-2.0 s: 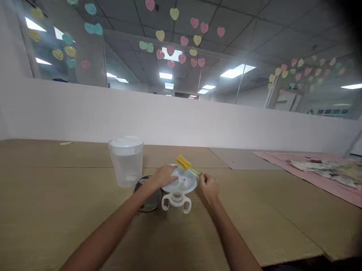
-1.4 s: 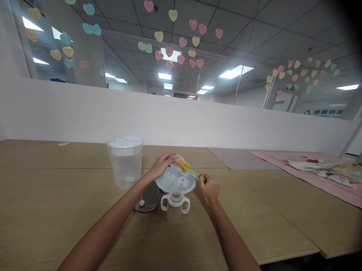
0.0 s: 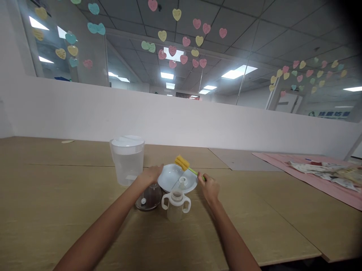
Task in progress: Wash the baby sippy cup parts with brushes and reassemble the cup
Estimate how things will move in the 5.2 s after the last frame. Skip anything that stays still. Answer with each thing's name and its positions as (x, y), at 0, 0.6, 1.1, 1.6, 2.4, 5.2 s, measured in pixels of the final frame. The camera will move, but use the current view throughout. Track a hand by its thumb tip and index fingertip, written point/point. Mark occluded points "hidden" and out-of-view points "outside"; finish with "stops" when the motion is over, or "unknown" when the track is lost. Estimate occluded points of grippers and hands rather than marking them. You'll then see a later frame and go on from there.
yellow sponge brush with green handle: (191, 169) (194, 169) (195, 168) (198, 167) (199, 174) (198, 172)
clear silicone nipple: hidden (175, 161) (151, 187) (149, 191) (152, 194) hidden
white screw collar ring: (183, 181) (183, 181) (183, 181) (183, 181) (183, 181) (154, 190)
left hand: (164, 180)/(169, 170) (176, 168)/(177, 162) (155, 183)/(159, 176) (153, 190)/(159, 182) (153, 186)/(155, 184) (155, 192)/(156, 184)
right hand: (200, 173)/(202, 182) (204, 173)/(202, 180) (205, 172)/(203, 179) (213, 170)/(213, 172) (214, 168)/(207, 173) (211, 168)/(207, 172)

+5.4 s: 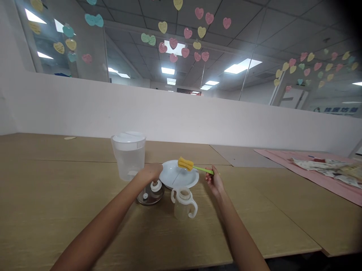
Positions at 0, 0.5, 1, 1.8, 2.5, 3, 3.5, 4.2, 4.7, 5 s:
yellow sponge brush with green handle: (199, 169) (197, 169) (198, 169) (196, 169) (214, 169) (202, 177) hidden hidden hidden (199, 182)
clear sippy cup with white handles: (183, 203) (183, 203) (184, 205) (165, 164) (169, 161) (196, 200) (184, 203) stops
weighted straw with round valve: (145, 190) (145, 190) (145, 190) (145, 190) (145, 190) (145, 190) (145, 190) (144, 187) (157, 161) (168, 155)
thin wire straw brush: (177, 176) (177, 176) (177, 176) (177, 176) (177, 176) (177, 176) (177, 176) (177, 176) (175, 168) (190, 121)
left hand: (154, 184)/(159, 179) (156, 185)/(156, 184) (186, 211)/(190, 198) (173, 168)/(177, 160) (177, 165)/(181, 157) (201, 208)/(206, 192) (196, 208)/(192, 186) (148, 183)/(147, 182) (161, 157)/(162, 157) (172, 152)/(173, 153)
right hand: (212, 165)/(208, 169) (211, 166)/(207, 169) (212, 167)/(209, 169) (207, 164)/(203, 168) (229, 170)/(224, 174) (204, 174)/(204, 175) (202, 182)/(202, 181) (192, 168)/(188, 165) (179, 165)/(177, 163) (190, 135)/(190, 132)

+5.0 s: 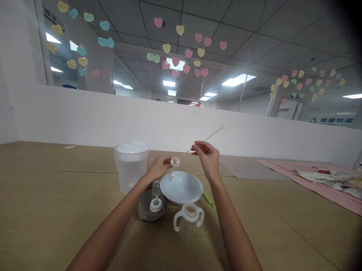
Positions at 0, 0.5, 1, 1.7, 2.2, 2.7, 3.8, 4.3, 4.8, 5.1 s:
clear silicone nipple: (157, 198) (157, 198) (157, 198) (157, 198) (157, 198) (157, 198) hidden hidden hidden (167, 167)
white screw collar ring: (156, 205) (156, 205) (156, 205) (156, 205) (156, 205) (156, 205) (156, 205) (154, 187) (161, 187) (174, 174)
weighted straw with round valve: (174, 167) (174, 164) (179, 169) (179, 166) (180, 163) (180, 169) hidden (191, 178) (190, 191) (191, 212)
thin wire straw brush: (206, 139) (184, 147) (182, 158) (184, 157) (206, 155) (180, 190) stops
left hand: (176, 164)/(177, 164) (180, 163)/(182, 162) (183, 167)/(186, 169) (182, 164)/(185, 162) (183, 164)/(184, 163) (183, 168)/(183, 166) (161, 202)/(159, 200) (152, 181)/(157, 184) (167, 178)/(156, 184) (172, 169)/(174, 169)
right hand: (195, 146)/(194, 143) (181, 157)/(178, 156) (186, 150)/(183, 156) (185, 154)/(184, 156) (221, 143)/(219, 144) (188, 169)/(187, 162) (185, 195)/(181, 194) (188, 171)/(186, 174) (190, 200)/(179, 186) (181, 187)/(176, 173)

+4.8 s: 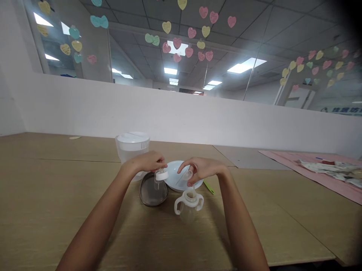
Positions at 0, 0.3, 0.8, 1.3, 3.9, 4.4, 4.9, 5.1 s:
clear silicone nipple: hidden (168, 156) (179, 154) (183, 155) (190, 186) stops
white screw collar ring: (162, 175) (174, 163) (182, 154) (186, 155) (189, 194) (192, 195) stops
weighted straw with round valve: (190, 179) (191, 198) (191, 198) (191, 198) hidden hidden hidden hidden
left hand: (168, 166)/(158, 172) (173, 158)/(175, 158) (177, 155)/(179, 155) (178, 160)/(182, 165) unknown
right hand: (191, 188)/(179, 174) (181, 175)/(177, 162) (176, 165)/(173, 152) (181, 161)/(180, 150) (189, 196)/(190, 185) stops

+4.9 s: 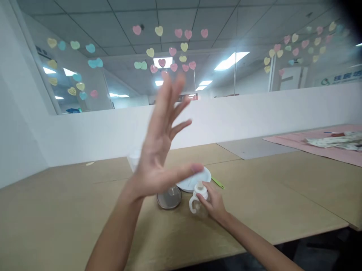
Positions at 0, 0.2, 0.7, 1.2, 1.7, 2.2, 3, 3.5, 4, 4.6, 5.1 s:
clear dome cap: (173, 191) (173, 191) (173, 191) (173, 191) (173, 191) (173, 191) (173, 191) (173, 191) (170, 185) (200, 187) (200, 185)
right hand: (200, 194)/(199, 184) (201, 194)/(199, 183) (207, 187)/(197, 185) (207, 183)/(202, 185) (214, 184)/(212, 179) (206, 192)/(204, 178) (199, 194)/(201, 184) (198, 194)/(200, 185) (198, 195)/(200, 184) (198, 197)/(206, 176) (199, 195)/(204, 177)

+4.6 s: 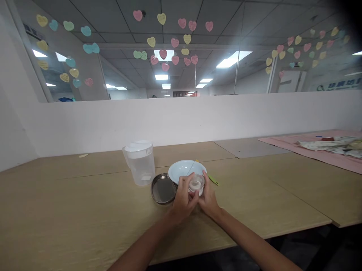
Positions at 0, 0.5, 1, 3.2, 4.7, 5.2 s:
clear dome cap: (196, 182) (196, 180) (196, 180) (190, 182) (189, 180) (190, 177)
left hand: (197, 190)/(195, 174) (196, 189)/(194, 172) (196, 188)/(193, 172) (192, 193)/(185, 172) stops

